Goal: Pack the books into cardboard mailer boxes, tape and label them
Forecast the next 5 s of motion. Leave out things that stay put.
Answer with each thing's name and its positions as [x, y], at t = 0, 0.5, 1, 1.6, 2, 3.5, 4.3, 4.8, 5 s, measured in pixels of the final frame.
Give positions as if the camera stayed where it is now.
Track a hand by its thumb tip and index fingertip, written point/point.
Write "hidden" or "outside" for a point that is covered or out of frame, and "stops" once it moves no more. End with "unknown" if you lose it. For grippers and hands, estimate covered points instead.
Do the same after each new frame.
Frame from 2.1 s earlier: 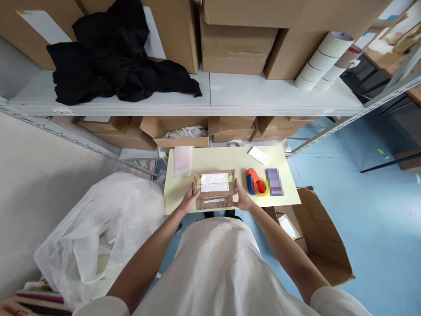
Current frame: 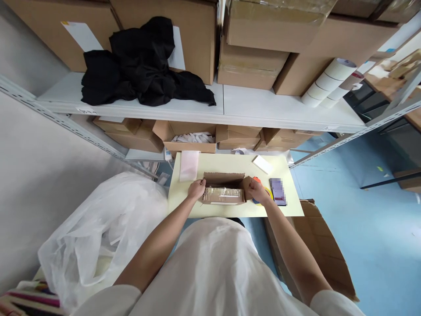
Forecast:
pale pink wrapped book: [189, 165] [189, 165] [189, 165] [189, 165] [189, 165] [189, 166] [233, 177] [225, 184] [220, 182]
left hand: [207, 181]/[206, 182] [208, 187]/[212, 175] [212, 206]/[210, 176] [201, 188]/[203, 176] [210, 205]/[210, 174] [187, 173]/[179, 168] [218, 172]/[219, 169] [217, 183]/[219, 173] [204, 185]/[195, 171]
right hand: [248, 188]/[248, 175] [239, 191]/[228, 187] [243, 206]/[240, 181] [239, 209]/[242, 180] [239, 209]/[243, 179] [240, 199]/[247, 176] [237, 199]/[244, 179] [238, 201]/[244, 177] [238, 198]/[249, 175]

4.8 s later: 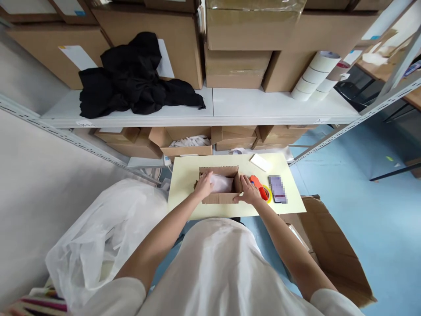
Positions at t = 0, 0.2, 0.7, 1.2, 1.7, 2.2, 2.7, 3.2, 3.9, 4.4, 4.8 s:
orange and blue tape dispenser: [261, 189] [261, 189] [261, 189] [261, 189] [261, 189] [261, 189] [258, 185] [257, 186] [228, 172] [226, 177] [230, 180]
left hand: [213, 183]/[214, 173] [199, 186]/[190, 172] [205, 203]/[203, 180] [202, 190]/[201, 179] [202, 190]/[198, 179] [213, 198]/[207, 176] [215, 199]/[212, 174] [217, 204]/[212, 180] [210, 191]/[212, 185] [206, 187]/[209, 184] [203, 183]/[203, 178]
right hand: [235, 200]/[240, 175] [235, 196]/[245, 173] [232, 204]/[230, 182] [236, 184]/[241, 168] [234, 187]/[231, 178] [233, 188]/[232, 178] [250, 189]/[251, 183] [256, 192]/[258, 192] [232, 165]/[238, 173] [223, 171]/[232, 174] [228, 173]/[237, 176]

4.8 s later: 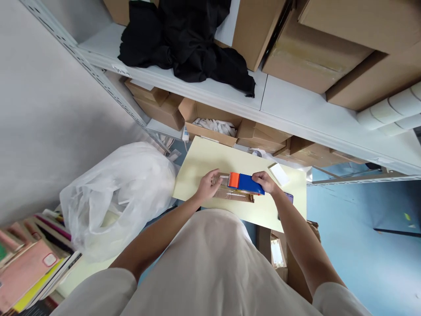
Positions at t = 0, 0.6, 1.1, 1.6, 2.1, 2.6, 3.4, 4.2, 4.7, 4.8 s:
brown cardboard mailer box: [232, 190] [232, 190] [232, 190] [232, 189] [235, 190] [237, 189] stops
orange and blue tape dispenser: [247, 183] [246, 185] [249, 185] [248, 186] [248, 186] [256, 188] [269, 193] [270, 197] stops
left hand: [221, 178]/[221, 171] [221, 180]/[220, 186] [204, 182]/[203, 185] [211, 184]/[212, 184] [223, 206]/[227, 173] [219, 196]/[226, 172] [245, 205]/[248, 179] [249, 204]/[255, 195] [251, 206]/[259, 188] [251, 203]/[254, 182]
right hand: [251, 179]/[258, 184] [251, 182]/[258, 187] [252, 181]/[258, 187] [250, 182]/[255, 188] [250, 181]/[256, 188] [258, 184]/[264, 190] [272, 191]/[276, 197] [265, 192]/[269, 195] [272, 195]/[276, 202] [277, 197]/[278, 204]

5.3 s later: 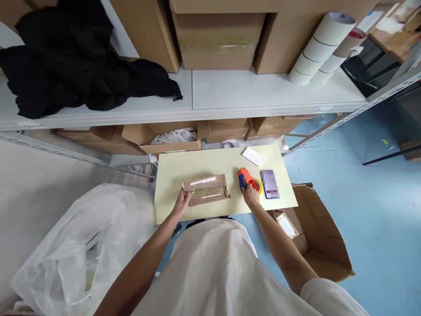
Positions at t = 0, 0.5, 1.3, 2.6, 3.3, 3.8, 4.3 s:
brown cardboard mailer box: [206, 190] [205, 191] [204, 182] [214, 179] [220, 179] [220, 183] [215, 187]
orange and blue tape dispenser: [249, 181] [248, 182] [248, 182] [248, 188] [250, 186] [243, 212] [231, 214]
left hand: [190, 191]/[189, 184] [189, 191]/[187, 182] [190, 177]/[190, 182] [233, 172]/[227, 166] [242, 175]/[240, 175] [225, 180]/[223, 179] [222, 179]/[221, 180]
right hand: [244, 188]/[246, 188] [223, 208]/[228, 183] unknown

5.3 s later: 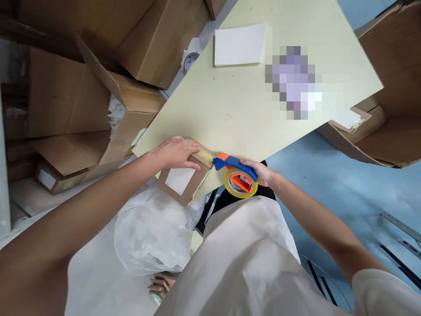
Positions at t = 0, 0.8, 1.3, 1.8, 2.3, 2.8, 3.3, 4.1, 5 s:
brown cardboard mailer box: hidden [176, 164] [170, 159] [171, 162] [158, 160] [161, 162] [169, 158] [165, 156] [158, 161]
orange and blue tape dispenser: [238, 175] [230, 154] [227, 141] [249, 173] [213, 133] [243, 166] [220, 146] [234, 164] [216, 133]
right hand: [240, 161]/[231, 166] [233, 137]/[225, 146] [222, 125]/[222, 135] [248, 154]/[241, 162] [215, 114]/[212, 124] [242, 149]/[237, 157] [227, 130]/[218, 139] [237, 149]/[229, 156] [215, 115]/[212, 127]

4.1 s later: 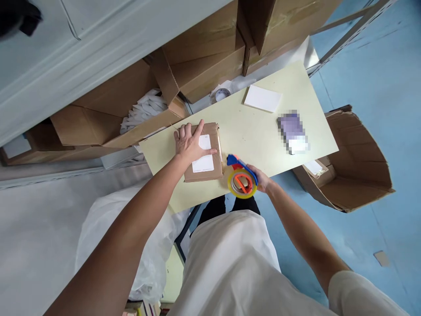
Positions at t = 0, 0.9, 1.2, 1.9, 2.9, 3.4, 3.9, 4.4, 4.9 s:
brown cardboard mailer box: [201, 153] [196, 157] [197, 158] [196, 160] [198, 165] [203, 166] [205, 165] [206, 162] [209, 168]
orange and blue tape dispenser: [242, 176] [236, 149] [243, 156] [239, 148] [227, 102] outside outside stops
left hand: [213, 152]/[201, 120] [219, 166]/[207, 132] [223, 164]/[212, 131] [224, 165]/[213, 133] [195, 177]/[182, 161] [200, 179]/[179, 161] [198, 188]/[179, 172] [200, 189]/[189, 172] [189, 186]/[189, 175]
right hand: [246, 166]/[238, 169] [237, 136]/[233, 143] [245, 144]/[239, 150] [216, 134]/[227, 137] [244, 150]/[239, 101] outside [240, 143]/[241, 92] [233, 178]/[225, 142] [231, 158]/[237, 162]

